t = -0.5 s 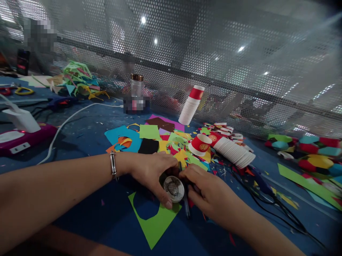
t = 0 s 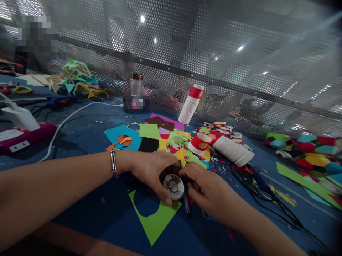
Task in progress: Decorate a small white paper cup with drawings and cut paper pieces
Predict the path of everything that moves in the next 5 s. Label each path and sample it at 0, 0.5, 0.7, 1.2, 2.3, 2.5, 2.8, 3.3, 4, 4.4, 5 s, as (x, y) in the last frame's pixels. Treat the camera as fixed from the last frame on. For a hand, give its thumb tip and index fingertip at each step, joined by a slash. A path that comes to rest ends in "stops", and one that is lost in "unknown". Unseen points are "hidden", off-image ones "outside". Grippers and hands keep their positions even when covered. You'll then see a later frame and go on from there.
round white paper cup bottom with drawing: (174, 186) (174, 187) (174, 187) (173, 188) (182, 170) (184, 163) (182, 160) (182, 161) (183, 157) stops
left hand: (167, 205)/(174, 176) (167, 205)/(173, 176) (167, 205)/(173, 175) (165, 204)/(173, 177) (177, 184)/(185, 162) (180, 178)/(186, 156) (179, 173)/(183, 152) (179, 175)/(183, 153) (181, 171)/(184, 150) (181, 168)/(186, 148) (188, 161)/(183, 143)
right hand: (189, 184)/(180, 183) (189, 184)/(180, 183) (188, 184)/(179, 183) (187, 186)/(180, 185) (195, 167)/(189, 161) (197, 164)/(191, 159) (193, 163)/(188, 163) (192, 164)/(189, 167) (210, 146)/(205, 157) (194, 156)/(194, 168) (193, 158)/(195, 169)

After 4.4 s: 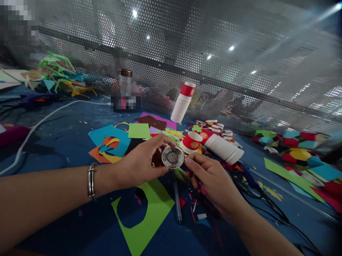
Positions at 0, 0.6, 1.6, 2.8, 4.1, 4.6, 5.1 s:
round white paper cup bottom with drawing: (173, 157) (173, 156) (173, 169) (171, 153) (210, 141) (218, 123) (215, 121)
left hand: (169, 171)/(174, 149) (176, 163)/(172, 143) (176, 170)/(171, 158) (181, 157)/(175, 149) (172, 159)/(167, 148) (171, 162)/(168, 158) (168, 163)/(167, 159)
right hand: (183, 157)/(184, 169) (182, 160)/(185, 171) (185, 157)/(184, 167) (176, 165)/(179, 178) (212, 132)/(208, 136) (212, 128)/(212, 131) unknown

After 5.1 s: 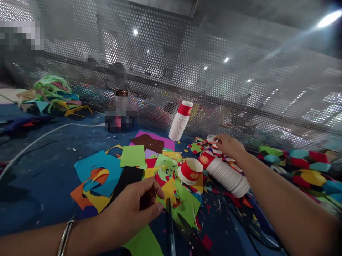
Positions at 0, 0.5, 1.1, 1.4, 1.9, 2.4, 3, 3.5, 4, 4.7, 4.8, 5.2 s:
red and white paper cup: (185, 110) (185, 110) (185, 110) (185, 110) (185, 110) (186, 110) (195, 87) (196, 86) (188, 118) (171, 181) (170, 181) (165, 173)
small dark scissors: (192, 238) (192, 238) (192, 238) (192, 238) (192, 238) (192, 238) (192, 238) (192, 238) (192, 238) (189, 237) (188, 237) (197, 223)
left hand: (162, 208)/(162, 201) (160, 199)/(159, 192) (149, 171)/(149, 173) (152, 170)/(149, 171) (183, 106)/(185, 105) (191, 104)/(189, 101) (194, 81)/(190, 81) (195, 83)/(194, 80) unknown

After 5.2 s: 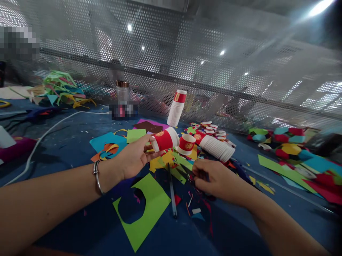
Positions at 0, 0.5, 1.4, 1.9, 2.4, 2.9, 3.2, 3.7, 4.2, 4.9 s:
red and white paper cup: (165, 140) (169, 143) (168, 143) (172, 146) (176, 145) (176, 143) (176, 144) (173, 141) (172, 141) (180, 149)
small dark scissors: (191, 176) (203, 153) (214, 153) (196, 161) (185, 163) (183, 164) (185, 164) (182, 166) (182, 166) (183, 169)
left hand: (157, 137)/(158, 136) (164, 140)/(165, 137) (165, 144)/(164, 140) (171, 153)/(166, 140) (172, 153)/(165, 140) (172, 149)/(163, 140) (170, 150)/(164, 139) (171, 151)/(160, 142) (170, 155)/(159, 141) (168, 161)/(168, 147)
right hand: (198, 181)/(200, 182) (202, 149)/(204, 155) (212, 141)/(213, 149) (192, 152)/(187, 151) (183, 157)/(184, 170) (182, 158)/(182, 172) (183, 155)/(182, 170) (183, 158)/(185, 175) stops

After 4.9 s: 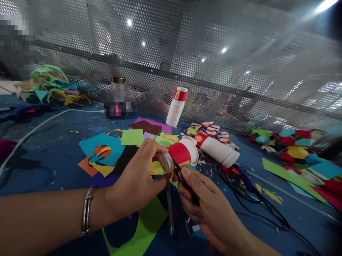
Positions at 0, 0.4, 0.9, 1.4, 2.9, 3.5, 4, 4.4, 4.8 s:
small dark scissors: (183, 178) (184, 178) (183, 175) (182, 172) stops
left hand: (166, 168)/(166, 153) (175, 165)/(163, 155) (175, 164)/(163, 153) (176, 165)/(164, 156) (176, 158)/(174, 152) (177, 163)/(173, 154) (175, 157)/(173, 151) (178, 159)/(179, 146) (178, 166)/(174, 145)

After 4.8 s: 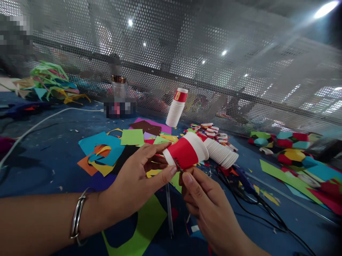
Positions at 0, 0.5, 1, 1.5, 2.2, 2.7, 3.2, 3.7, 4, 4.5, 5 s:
red and white paper cup: (185, 153) (184, 152) (183, 154) (182, 153) (183, 153) (183, 151) (184, 151) (179, 145) (179, 145) (179, 145) (176, 143)
left hand: (177, 167)/(174, 145) (178, 159)/(179, 146) (179, 166)/(180, 145) (178, 168)/(180, 148) (180, 165)/(181, 150) (179, 166)/(178, 148) (178, 166)/(173, 142) (171, 162)/(168, 134) (171, 162)/(170, 135) (173, 160)/(166, 139) (172, 156)/(160, 144)

